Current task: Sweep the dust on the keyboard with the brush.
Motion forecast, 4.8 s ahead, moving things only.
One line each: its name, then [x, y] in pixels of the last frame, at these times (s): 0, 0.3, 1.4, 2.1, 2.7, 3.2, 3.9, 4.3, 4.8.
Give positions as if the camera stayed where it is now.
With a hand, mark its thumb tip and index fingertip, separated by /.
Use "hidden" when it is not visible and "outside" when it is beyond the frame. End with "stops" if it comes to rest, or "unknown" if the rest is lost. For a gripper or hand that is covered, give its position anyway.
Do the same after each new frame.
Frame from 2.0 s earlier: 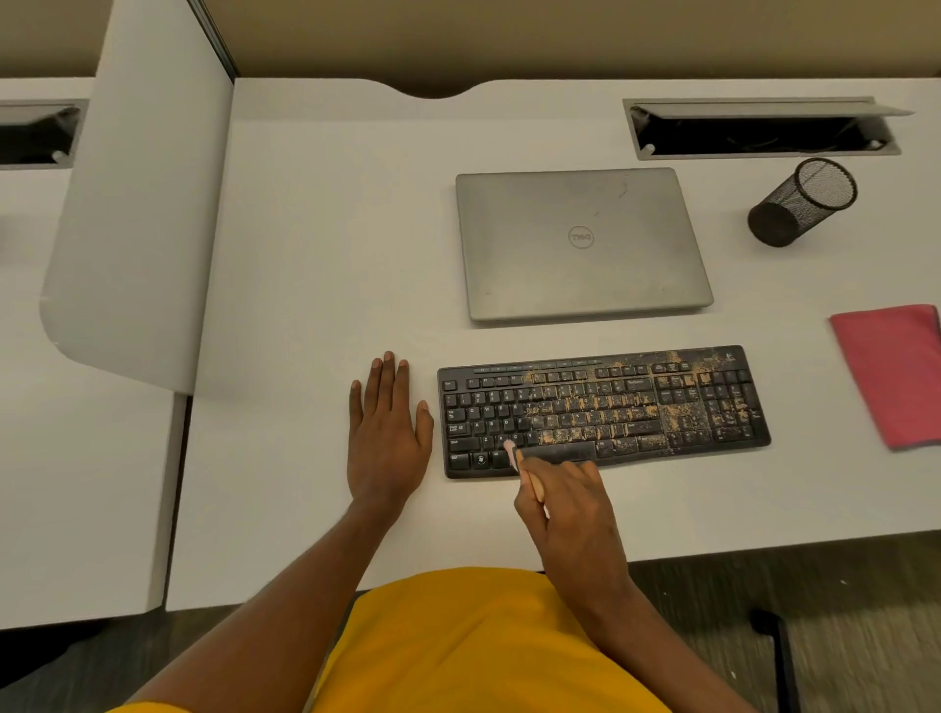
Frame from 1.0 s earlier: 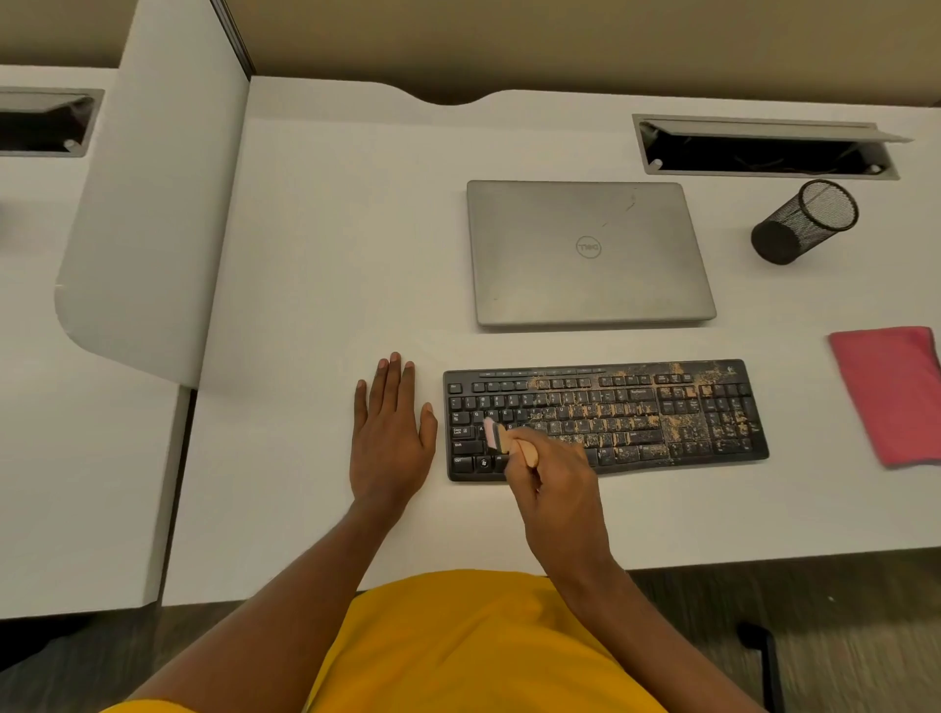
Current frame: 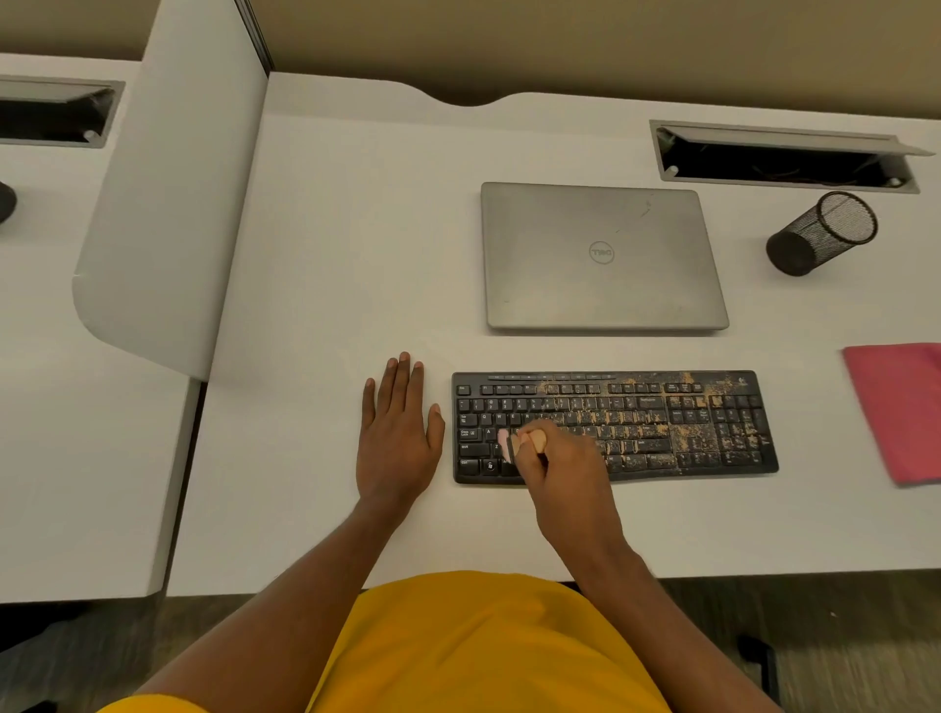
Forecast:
small wooden brush with pink bristles: [519, 444] [519, 445] [534, 445] [533, 358] [545, 354] [538, 363] [511, 371] [536, 358] [533, 362]
right hand: [528, 434]/[518, 451] [523, 433]/[522, 461] [545, 439]/[528, 431] [538, 342]/[527, 347] [554, 340]/[540, 348] [543, 346]/[531, 356] [534, 363]/[512, 359] [549, 347]/[537, 357] [542, 357]/[534, 370]

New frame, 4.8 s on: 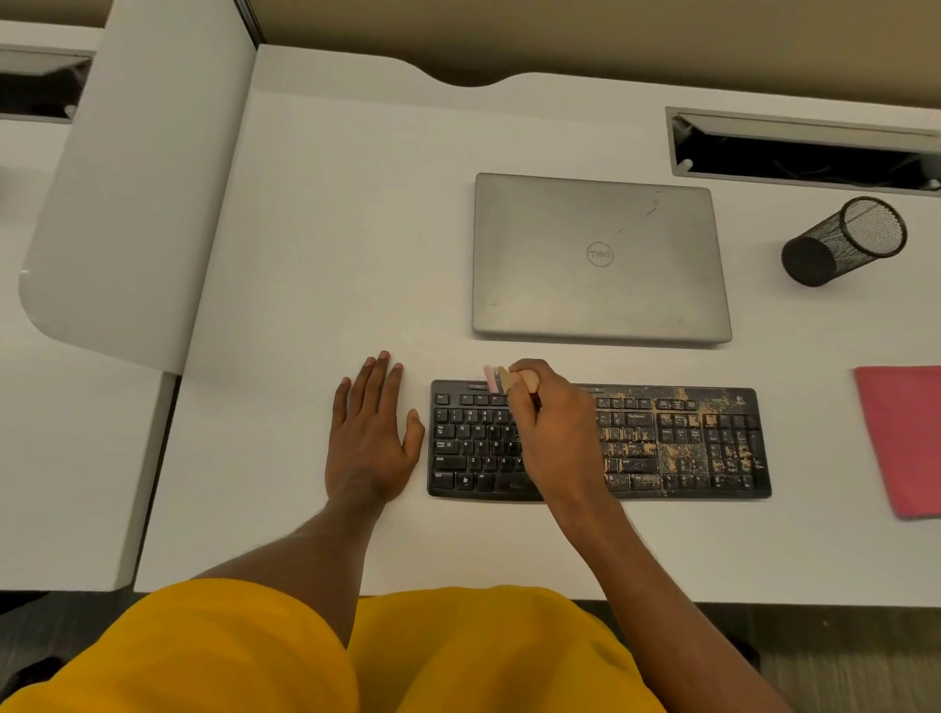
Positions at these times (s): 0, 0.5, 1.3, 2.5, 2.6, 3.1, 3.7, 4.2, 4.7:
small wooden brush with pink bristles: [509, 379] [487, 389] [528, 377] [551, 387] [522, 395] [543, 394] [541, 375] [547, 395] [554, 393]
right hand: [519, 374]/[510, 387] [497, 383]/[490, 393] [541, 371]/[526, 381] [549, 384]/[542, 383] [526, 389]/[517, 389] [553, 382]/[536, 381] [548, 362]/[540, 371] [554, 370]/[547, 386] [560, 371]/[554, 389]

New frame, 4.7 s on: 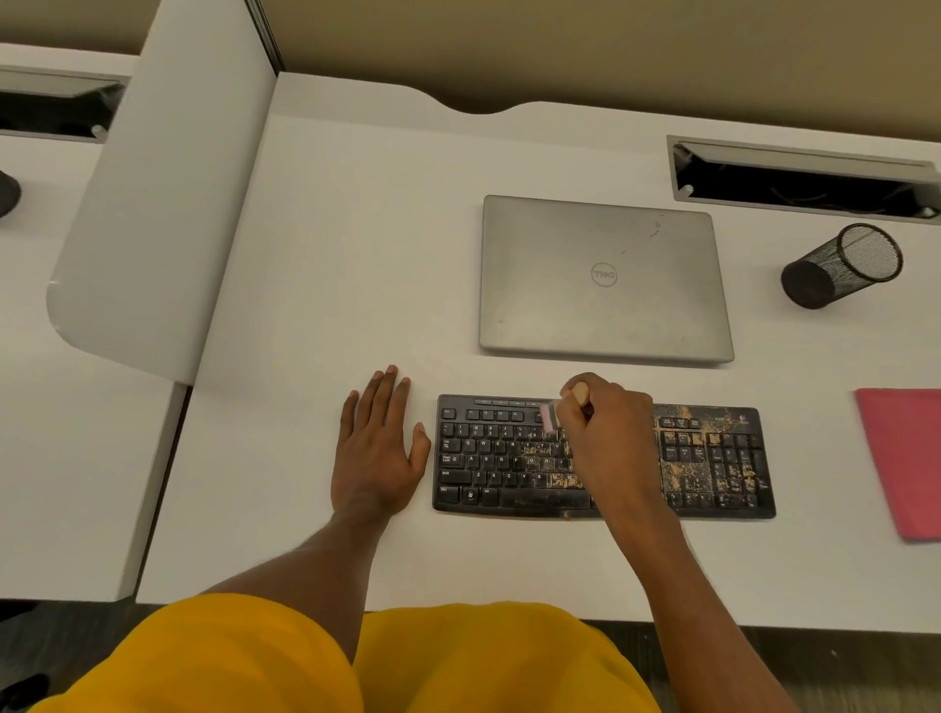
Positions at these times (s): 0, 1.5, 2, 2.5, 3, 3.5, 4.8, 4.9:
small wooden brush with pink bristles: [560, 409] [531, 423] [533, 428] [535, 426] [556, 427] [552, 429] [547, 461] [556, 439]
right hand: [567, 387]/[561, 404] [535, 410]/[527, 429] [525, 427]/[517, 427] [544, 421]/[529, 425] [557, 424]/[543, 426] [561, 421]/[549, 424] [557, 439]/[546, 459] [566, 431]/[552, 449]

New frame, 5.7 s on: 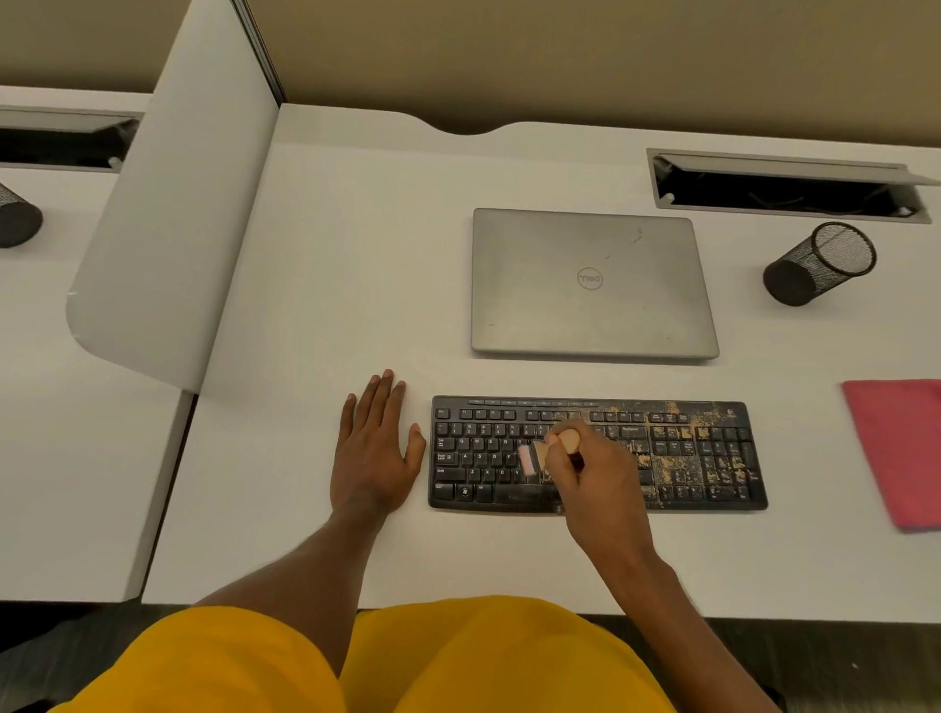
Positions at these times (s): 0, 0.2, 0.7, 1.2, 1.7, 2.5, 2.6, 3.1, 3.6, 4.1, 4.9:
small wooden brush with pink bristles: [545, 453] [507, 444] [534, 441] [541, 439] [529, 444] [503, 451] [483, 459] [506, 459] [535, 434] [531, 434] [555, 441]
right hand: [553, 438]/[542, 450] [509, 441]/[498, 441] [534, 431]/[521, 431] [558, 437]/[539, 430] [554, 441]/[532, 433] [509, 446]/[494, 445] [489, 452]/[477, 452] [521, 455]/[503, 454] [544, 416]/[535, 429] [542, 429]/[531, 431] [566, 438]/[552, 439]

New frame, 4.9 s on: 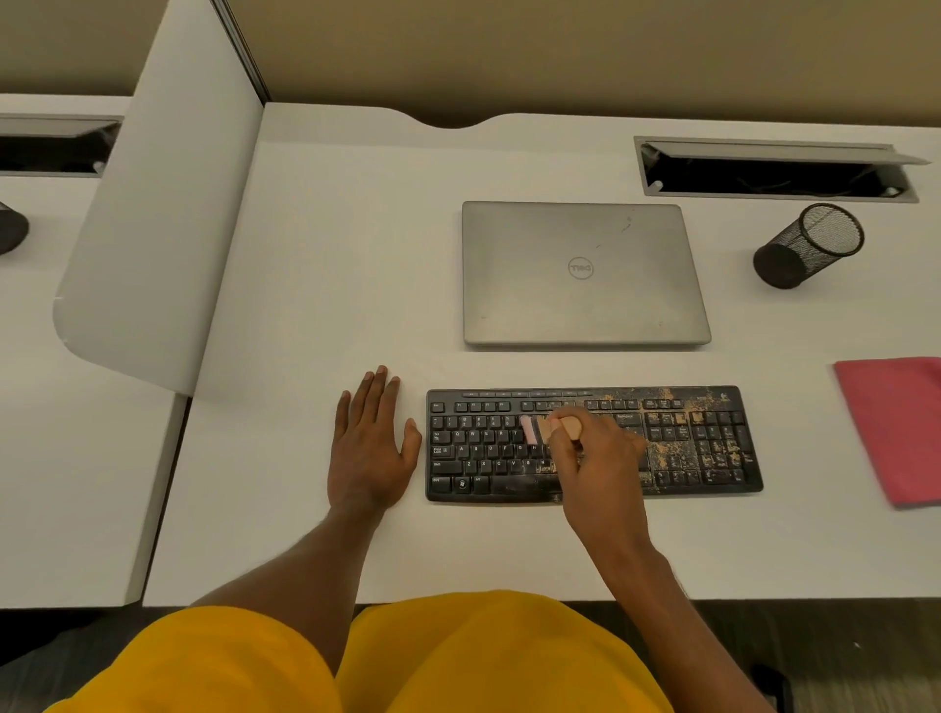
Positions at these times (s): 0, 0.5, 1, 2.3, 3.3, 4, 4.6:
small wooden brush with pink bristles: [548, 429] [537, 448] [533, 470] [486, 453] [486, 457] [511, 473] [518, 482]
right hand: [559, 426]/[545, 428] [546, 445]/[535, 439] [540, 456]/[527, 456] [490, 441]/[483, 436] [489, 452]/[476, 446] [527, 476]/[511, 465] [534, 473]/[527, 471]

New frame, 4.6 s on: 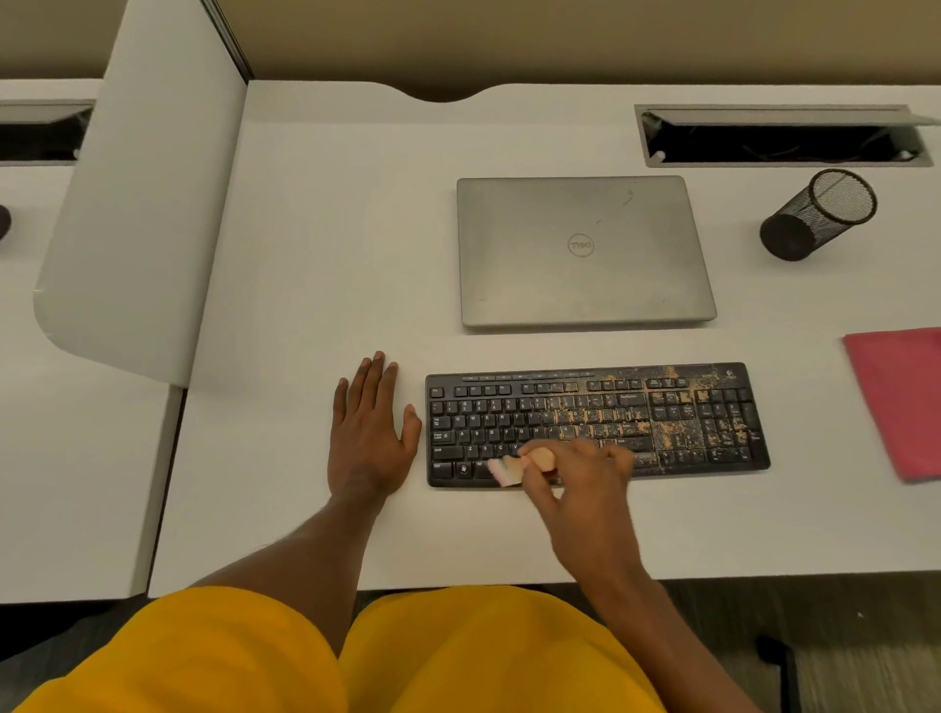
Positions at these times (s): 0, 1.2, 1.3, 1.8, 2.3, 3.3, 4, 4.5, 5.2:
small wooden brush with pink bristles: [520, 466] [535, 505] [562, 499] [580, 496] [608, 471] [541, 359] [571, 360] [525, 347] [555, 352]
right hand: [536, 457]/[529, 455] [555, 516]/[544, 498] [579, 513]/[569, 494] [595, 507]/[591, 487] [621, 483]/[618, 461] [544, 349]/[533, 349] [590, 351]/[576, 353] [526, 331]/[518, 333] [576, 337]/[560, 340]

